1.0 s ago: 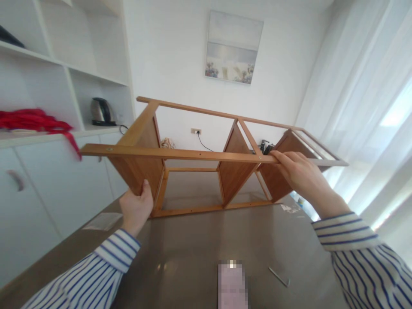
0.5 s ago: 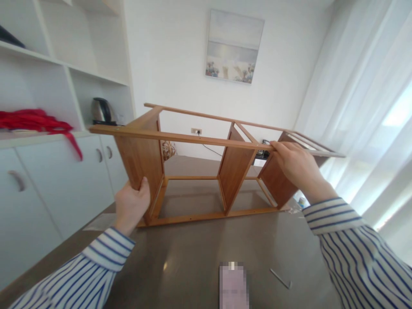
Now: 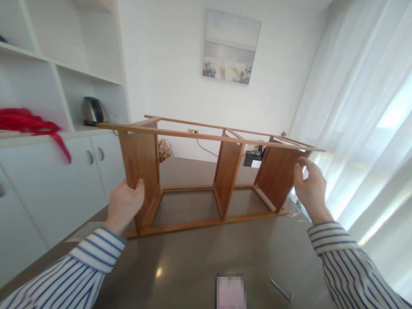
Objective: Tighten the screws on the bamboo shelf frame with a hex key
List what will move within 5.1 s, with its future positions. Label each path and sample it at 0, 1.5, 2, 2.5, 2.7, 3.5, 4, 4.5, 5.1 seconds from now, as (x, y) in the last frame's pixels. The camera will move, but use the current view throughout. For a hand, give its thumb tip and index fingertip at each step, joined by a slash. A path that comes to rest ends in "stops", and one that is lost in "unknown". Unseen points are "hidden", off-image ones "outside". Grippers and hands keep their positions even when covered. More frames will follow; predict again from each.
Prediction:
bamboo shelf frame: (227, 172) (232, 179) (232, 188) (233, 189) (233, 192) (237, 194) (242, 194) (241, 191) (236, 193)
metal hex key: (281, 290) (281, 290) (281, 290) (281, 290) (281, 290) (278, 280) (264, 264) (269, 232) (256, 198)
left hand: (142, 181)/(138, 182) (140, 187)/(132, 197) (144, 178)/(134, 184) (145, 162)/(138, 176) (143, 207)/(143, 191) (156, 222)/(152, 210) (193, 216)/(197, 198) (235, 196)/(222, 192) (235, 197)/(221, 195)
right hand: (298, 167)/(301, 158) (312, 188)/(318, 196) (309, 185)/(313, 189) (311, 176)/(314, 181) (326, 201)/(324, 199) (290, 286)/(288, 293) (268, 272)/(266, 282) (274, 238)/(273, 240) (262, 205)/(263, 211)

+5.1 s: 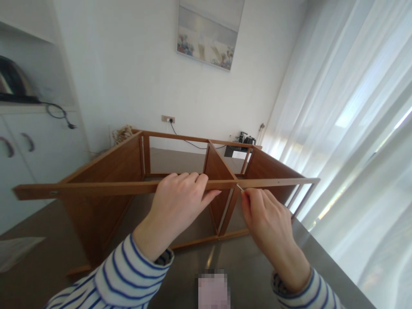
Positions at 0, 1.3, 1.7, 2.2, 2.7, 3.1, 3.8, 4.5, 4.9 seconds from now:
metal hex key: (241, 190) (238, 189) (238, 188) (238, 186) (238, 189) (243, 233) (238, 243) (234, 233) (233, 234)
right hand: (247, 197)/(248, 203) (242, 195)/(242, 201) (241, 192)/(240, 198) (241, 190)/(240, 199) (241, 196)/(241, 198) (248, 230)/(242, 235) (243, 250)/(237, 259) (241, 245)/(238, 246) (241, 246)/(236, 240)

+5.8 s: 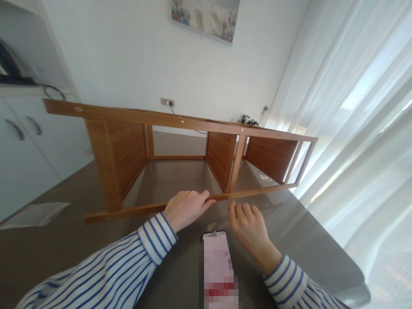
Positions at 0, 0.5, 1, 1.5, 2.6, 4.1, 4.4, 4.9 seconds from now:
left hand: (214, 201)/(203, 203) (214, 201)/(204, 203) (214, 201)/(204, 203) (218, 201)/(210, 203) (225, 199)/(227, 194) stops
right hand: (238, 214)/(233, 203) (235, 211)/(231, 214) (230, 205)/(229, 208) (230, 203)/(229, 208) (231, 201)/(230, 203) (239, 215)/(235, 210) (235, 210)/(236, 220) (235, 204)/(233, 212)

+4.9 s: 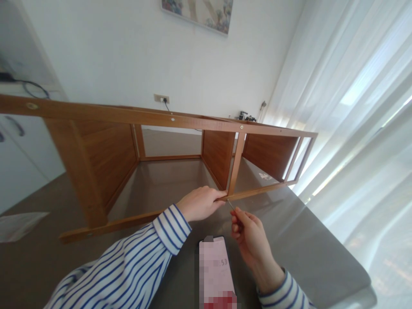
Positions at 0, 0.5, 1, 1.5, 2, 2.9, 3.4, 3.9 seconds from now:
right hand: (235, 208)/(233, 216) (236, 214)/(236, 217) (234, 210)/(231, 220) (230, 203)/(229, 213) (233, 224)/(229, 218) (237, 209)/(231, 214) stops

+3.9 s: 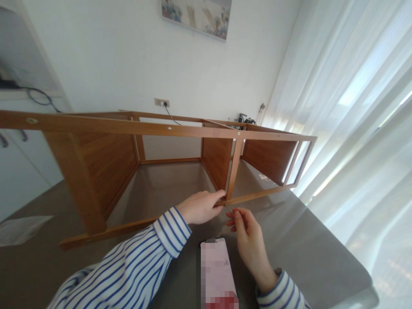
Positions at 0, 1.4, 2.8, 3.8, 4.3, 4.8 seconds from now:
left hand: (224, 209)/(225, 201) (227, 208)/(227, 209) (227, 208)/(223, 213) stops
right hand: (237, 214)/(232, 213) (238, 222)/(234, 221) (232, 210)/(229, 220) (232, 226)/(229, 224) (237, 213)/(231, 224) (238, 213)/(234, 218)

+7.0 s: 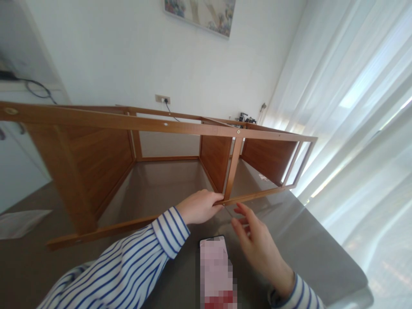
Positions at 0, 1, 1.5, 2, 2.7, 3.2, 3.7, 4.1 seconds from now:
bamboo shelf frame: (216, 158) (216, 158) (217, 159) (215, 159) (211, 159) (205, 162) (205, 162) (200, 161)
metal hex key: (229, 213) (228, 211) (228, 212) (228, 215) (257, 226) (271, 232) (274, 230) (273, 230)
left hand: (225, 207)/(224, 210) (224, 207)/(221, 211) (224, 207)/(220, 212) (223, 209)/(218, 212) (212, 210)/(205, 214) (204, 212)/(200, 215) (211, 220)/(201, 223) (235, 211)/(231, 206)
right hand: (237, 221)/(235, 207) (233, 214)/(228, 219) (233, 214)/(228, 219) (234, 218)/(229, 225) (263, 228)/(257, 233) (277, 235)/(271, 237) (282, 238)/(277, 234) (281, 237)/(276, 235)

